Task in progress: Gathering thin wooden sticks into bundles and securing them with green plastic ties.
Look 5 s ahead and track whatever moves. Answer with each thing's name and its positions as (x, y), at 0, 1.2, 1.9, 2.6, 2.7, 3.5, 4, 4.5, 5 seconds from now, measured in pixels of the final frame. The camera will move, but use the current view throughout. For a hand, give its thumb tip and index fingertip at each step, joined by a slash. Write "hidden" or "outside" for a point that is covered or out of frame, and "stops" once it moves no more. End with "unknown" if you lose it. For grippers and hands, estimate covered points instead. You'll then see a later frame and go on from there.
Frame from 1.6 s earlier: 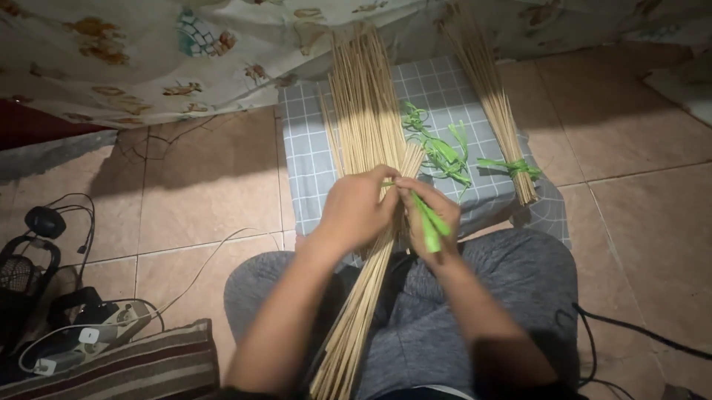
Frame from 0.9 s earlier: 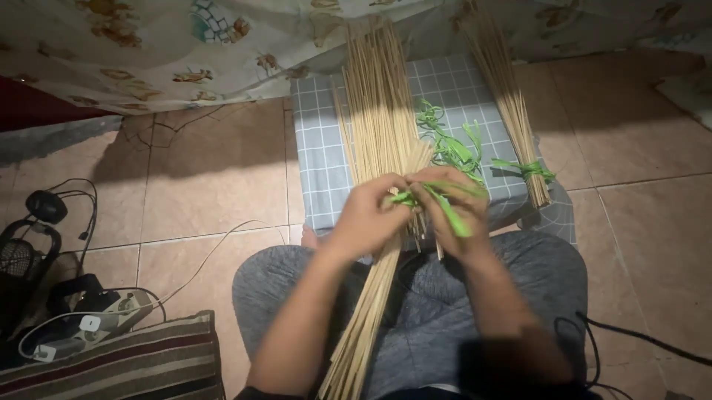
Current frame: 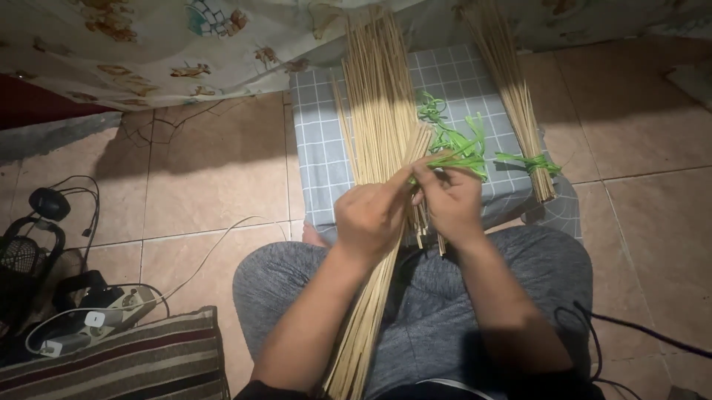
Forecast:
tied bundle of wooden sticks: (376, 272) (375, 268) (374, 267) (370, 268) (369, 266) (589, 72) (496, 74) (476, 88) (476, 88)
green plastic tie: (439, 166) (411, 173) (407, 178) (387, 191) (386, 187) (608, 205) (517, 158) (493, 145) (493, 145)
left hand: (406, 178)/(412, 163) (395, 187)/(404, 189) (406, 191)/(409, 188) (363, 164)/(363, 147) (364, 165)/(366, 149) (298, 139)/(300, 123) (356, 165)/(338, 153) (366, 170)/(340, 173) (381, 168)/(340, 151)
right hand: (418, 165)/(410, 171) (429, 185)/(430, 175) (418, 190)/(420, 206) (426, 200)/(437, 230) (430, 198)/(437, 210) (596, 192)/(613, 189) (509, 156)/(523, 134) (447, 170)/(458, 164) (415, 186)/(422, 173)

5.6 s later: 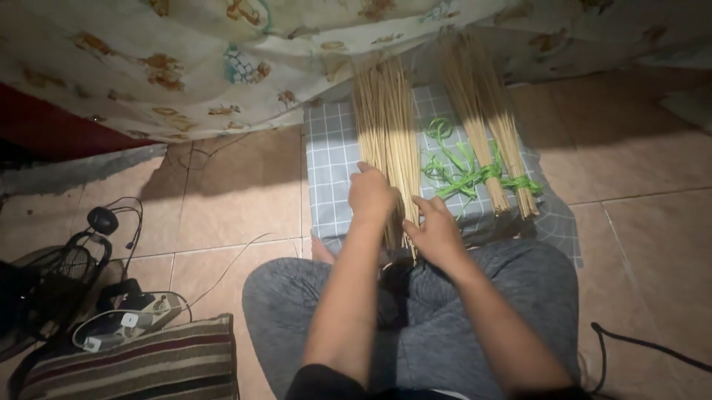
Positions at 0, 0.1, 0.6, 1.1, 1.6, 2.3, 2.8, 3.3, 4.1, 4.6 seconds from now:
bunch of thin wooden sticks: (373, 150) (374, 148) (374, 149) (382, 141) (375, 148) (355, 168) (332, 157) (359, 155) (325, 155) (320, 147)
left hand: (387, 189)/(359, 166) (388, 189)/(359, 163) (385, 186)/(356, 157) (385, 174)/(360, 155) (382, 174)/(363, 164) (375, 183)/(366, 174) (367, 190)/(355, 177) (395, 206)/(388, 192) (375, 197)/(365, 182) (373, 197)/(352, 177)
right hand: (404, 224)/(415, 201) (405, 223)/(415, 201) (407, 220)/(414, 201) (412, 220)/(414, 199) (407, 217)/(415, 200) (415, 212)/(410, 197) (417, 212)/(410, 198) (396, 185)/(398, 189) (412, 171)/(410, 176) (416, 163)/(426, 166)

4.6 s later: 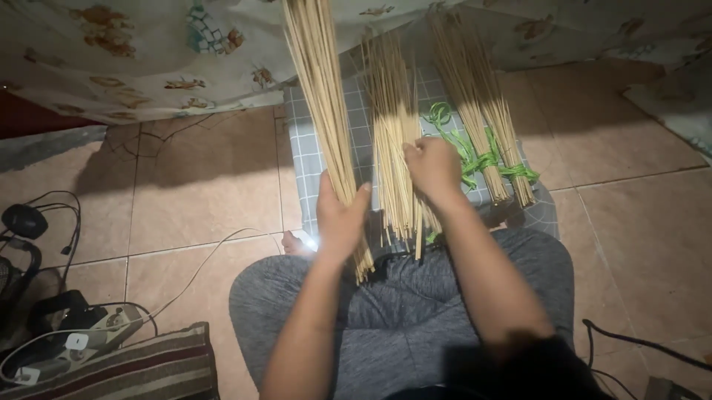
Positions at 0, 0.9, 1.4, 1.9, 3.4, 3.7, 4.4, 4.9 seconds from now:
bunch of thin wooden sticks: (334, 133) (349, 116) (395, 103) (360, 104) (335, 103) (337, 103) (352, 108) (334, 118)
green plastic tie: (485, 161) (485, 161) (485, 161) (480, 158) (493, 148) (490, 160) hidden hidden
long green plastic tie: (458, 150) (458, 150) (458, 150) (458, 150) (458, 150) (458, 150) (446, 141) (405, 160)
left hand: (368, 187)/(342, 165) (368, 164)/(356, 164) (391, 175)/(378, 170) (368, 161)/(363, 169) (367, 161)/(362, 162) (366, 161)/(364, 161) (394, 170)/(384, 158) (368, 177)/(359, 185)
right hand: (406, 148)/(415, 152) (381, 203)/(403, 160) (344, 146)/(352, 135) (478, 179)/(469, 162) (499, 174)/(517, 148) (496, 179)/(505, 160) (443, 143)/(442, 135) (483, 154)/(478, 142)

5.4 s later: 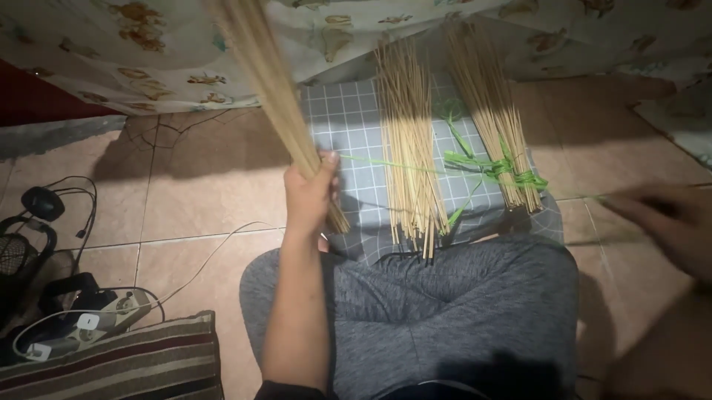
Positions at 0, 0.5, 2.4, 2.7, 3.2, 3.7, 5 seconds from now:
bunch of thin wooden sticks: (287, 117) (321, 109) (362, 117) (365, 115) (348, 108) (323, 94) (283, 181)
long green plastic tie: (456, 174) (473, 214) (457, 236) (427, 209) (449, 223) (418, 209) (407, 201)
left hand: (334, 158)/(333, 160) (350, 163)/(346, 167) (402, 179)/(403, 188) (406, 178)/(405, 198) (383, 152)/(374, 169) (386, 157)/(389, 176) (389, 244)/(402, 191)
right hand: (616, 209)/(609, 204) (635, 274)/(636, 289) (642, 302)/(642, 286) (427, 227)/(426, 178) (453, 193)/(446, 184) (388, 226)/(395, 192) (406, 237)/(411, 222)

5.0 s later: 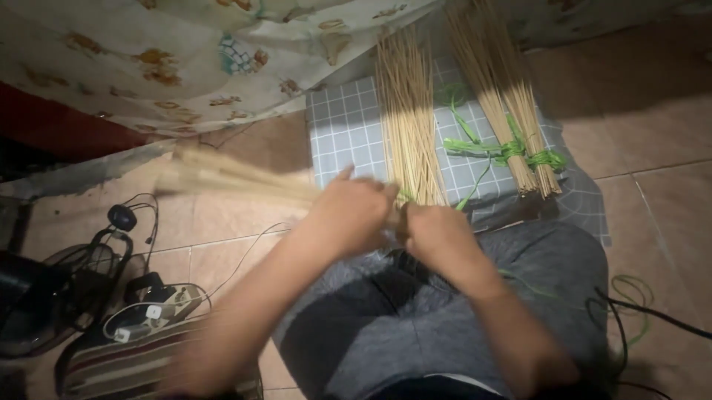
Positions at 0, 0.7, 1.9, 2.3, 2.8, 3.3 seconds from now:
bunch of thin wooden sticks: (284, 191) (307, 270) (285, 277) (308, 272) (225, 247) (273, 272)
long green plastic tie: (405, 202) (423, 211) (428, 221) (421, 207) (400, 204) (400, 198)
left hand: (385, 246)/(398, 193) (411, 306)/(418, 239) (396, 313)/(400, 237) (413, 287)/(399, 270) (359, 217)/(355, 216) (364, 238)/(360, 235)
right hand: (410, 238)/(416, 222) (527, 243)/(412, 208) (439, 225)/(413, 219) (506, 167)/(503, 103) (455, 282)/(444, 277) (417, 277)/(404, 272)

